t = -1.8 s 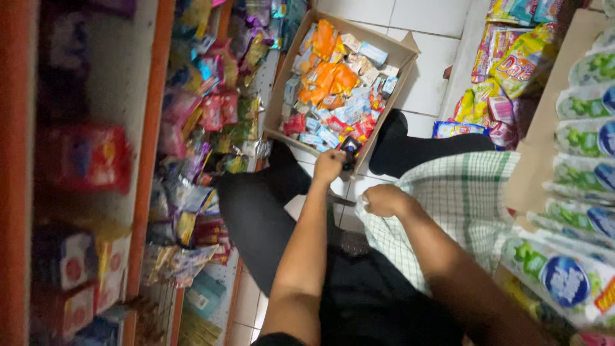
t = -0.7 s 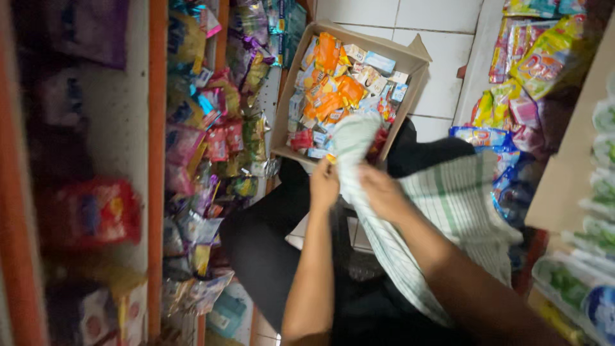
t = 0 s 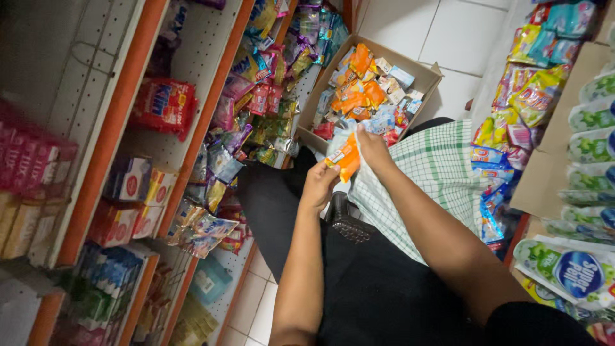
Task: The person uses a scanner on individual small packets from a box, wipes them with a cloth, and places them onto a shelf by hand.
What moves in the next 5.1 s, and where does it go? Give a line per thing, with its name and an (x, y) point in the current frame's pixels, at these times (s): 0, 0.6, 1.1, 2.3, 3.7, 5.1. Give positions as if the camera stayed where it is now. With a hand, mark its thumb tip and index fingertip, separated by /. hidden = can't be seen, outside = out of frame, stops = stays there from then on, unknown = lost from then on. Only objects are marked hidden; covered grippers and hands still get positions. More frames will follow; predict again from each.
green and white checked cloth: (428, 178) (422, 183) (414, 183) (454, 174) (413, 181) (413, 181)
black handheld barcode scanner: (366, 139) (366, 139) (366, 139) (366, 139) (335, 131) hidden
orange Jelita soap packet: (346, 158) (336, 159) (329, 166) (323, 128) (301, 146) (286, 171)
left hand: (338, 167)/(343, 159) (324, 157)/(332, 154) (324, 154)/(340, 151) (317, 130)/(317, 130) (279, 135)/(305, 127) (277, 182)/(277, 177)
right hand: (357, 129)/(354, 141) (344, 147)/(347, 148) (330, 155)/(334, 142) (367, 172)/(378, 168) (347, 152)/(335, 146) (294, 164)/(295, 165)

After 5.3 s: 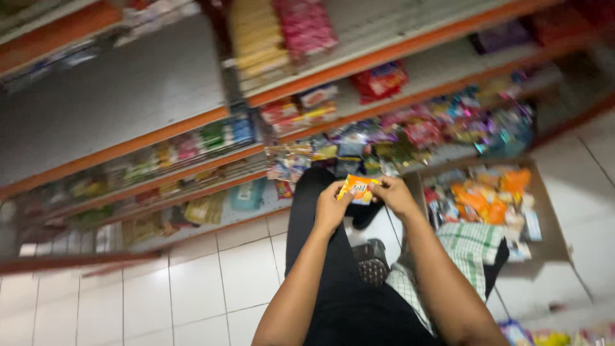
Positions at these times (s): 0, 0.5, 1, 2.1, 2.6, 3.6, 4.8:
green and white checked cloth: (459, 255) (459, 255) hidden hidden hidden hidden (497, 297)
orange Jelita soap packet: (359, 189) (275, 88) outside outside outside outside hidden
left hand: (353, 193)/(351, 186) (243, 107)/(240, 87) outside outside outside outside (434, 195)/(425, 197)
right hand: (371, 186)/(370, 188) (306, 93)/(314, 86) outside outside outside outside (437, 238)/(442, 239)

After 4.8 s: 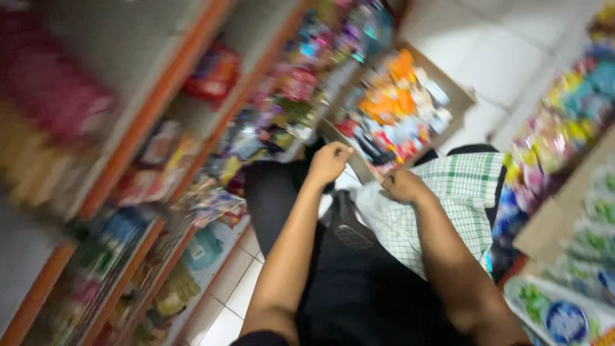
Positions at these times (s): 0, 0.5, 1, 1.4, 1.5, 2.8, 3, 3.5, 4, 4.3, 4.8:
green and white checked cloth: (447, 197) (462, 208) (463, 205) (466, 196) (468, 197) (446, 181) (443, 179) (446, 182) (450, 186) (450, 181) (452, 187)
orange Jelita soap packet: (381, 108) (381, 108) (381, 87) (380, 91) (382, 98) (384, 156) (372, 143) (372, 132) (388, 129) (385, 128) (395, 131)
left hand: (349, 151)/(345, 156) (376, 124)/(373, 130) (376, 97)/(374, 97) (367, 103)/(363, 106) (366, 108)/(363, 109) (381, 139)/(385, 141) (369, 131)/(373, 132) (357, 123)/(362, 123) (371, 132)/(370, 131) (370, 132)/(379, 125) (385, 140)/(384, 136)
right hand: (377, 180)/(382, 177) (399, 151)/(400, 152) (395, 153)/(397, 153) (408, 189)/(410, 184) (411, 186)/(412, 184) (398, 126)/(395, 134) (386, 133)/(386, 135) (387, 131)/(389, 127) (409, 121)/(410, 117) (397, 121)/(400, 123) (427, 116)/(424, 112)

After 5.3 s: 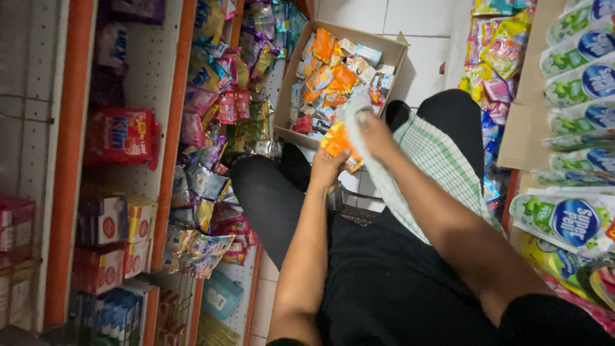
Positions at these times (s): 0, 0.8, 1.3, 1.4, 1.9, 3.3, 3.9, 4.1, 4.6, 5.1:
green and white checked cloth: (423, 168) (415, 169) (407, 168) stops
black handheld barcode scanner: (322, 122) (322, 122) (322, 122) (322, 122) (324, 124) (308, 140) (320, 152) hidden hidden hidden
orange Jelita soap packet: (341, 145) (287, 150) (289, 143) (289, 146) (303, 153) (266, 141) (293, 168) (294, 171) (275, 190) outside
left hand: (349, 151)/(348, 140) (271, 146)/(276, 136) (271, 146)/(275, 137) (272, 147)/(278, 138) (288, 156)/(295, 151) (257, 154)/(256, 145) (276, 154)/(312, 159) (268, 157)/(309, 159) (264, 197)/(265, 195) outside
right hand: (355, 117)/(356, 125) (337, 161)/(341, 154) (322, 125)/(328, 127) (317, 123)/(321, 123) (311, 142)/(312, 124) (322, 162)/(320, 149) (317, 148)/(316, 143) (301, 155)/(298, 156) (280, 171)/(282, 172) (65, 318)/(67, 313)

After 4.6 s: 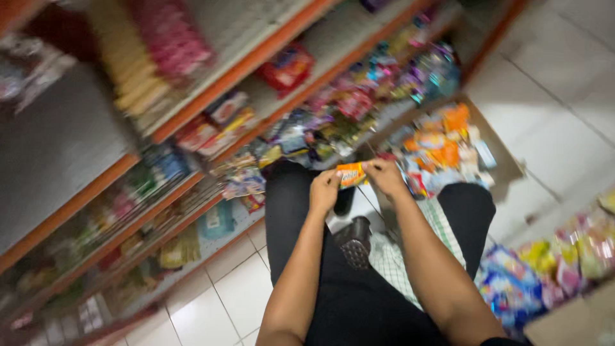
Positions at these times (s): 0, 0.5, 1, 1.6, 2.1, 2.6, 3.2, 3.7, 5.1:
green and white checked cloth: (404, 245) (404, 245) (404, 245) (404, 245) (404, 245) (404, 245) (430, 227) (422, 195) (429, 202)
orange Jelita soap packet: (351, 175) (186, 149) outside outside outside hidden hidden hidden hidden
orange Jelita soap packet: (418, 143) (418, 143) (418, 143) (418, 143) (418, 143) (418, 143) (418, 143) (406, 148) (388, 155)
left hand: (340, 173)/(340, 173) (157, 179)/(152, 170) outside outside outside (341, 149)/(343, 151) (399, 157)/(395, 160) (404, 140)/(403, 146) (381, 160)/(377, 159)
right hand: (363, 165)/(363, 168) (230, 132)/(233, 130) outside outside outside (370, 228)/(385, 222) (415, 197)/(417, 201) (417, 186)/(414, 193) (410, 142)/(409, 148)

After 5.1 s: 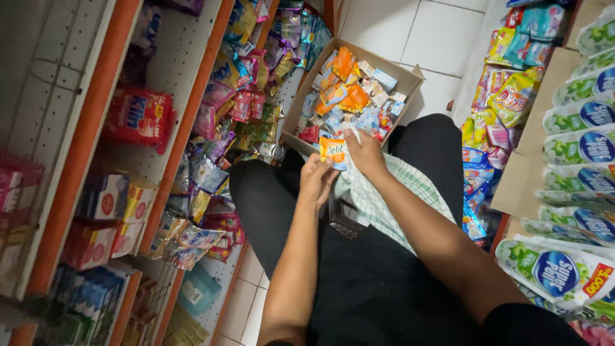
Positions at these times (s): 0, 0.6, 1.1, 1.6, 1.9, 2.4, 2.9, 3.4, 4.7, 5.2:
black handheld barcode scanner: (341, 148) (341, 148) (341, 148) (341, 148) (341, 148) (341, 148) (341, 148) (341, 148) (327, 137) (342, 111)
orange Jelita soap packet: (333, 153) (331, 156) (342, 164) (338, 158) (323, 152) (307, 150) (330, 169) (311, 151) (325, 146) (308, 143)
left hand: (329, 162)/(326, 162) (320, 157)/(315, 162) (339, 163)/(336, 166) (320, 156)/(319, 158) (312, 155)/(313, 155) (301, 149)/(318, 148) (326, 157)/(340, 154) (311, 147)/(309, 138) (312, 140)/(318, 140) (291, 131)/(299, 136)
right hand: (348, 134)/(349, 137) (384, 117)/(380, 134) (352, 122)/(356, 140) (369, 115)/(373, 135) (349, 132)/(349, 141) (322, 164)/(319, 155) (326, 143)/(331, 152) (332, 153)/(332, 148) (328, 139)/(330, 127) (358, 134)/(352, 116)

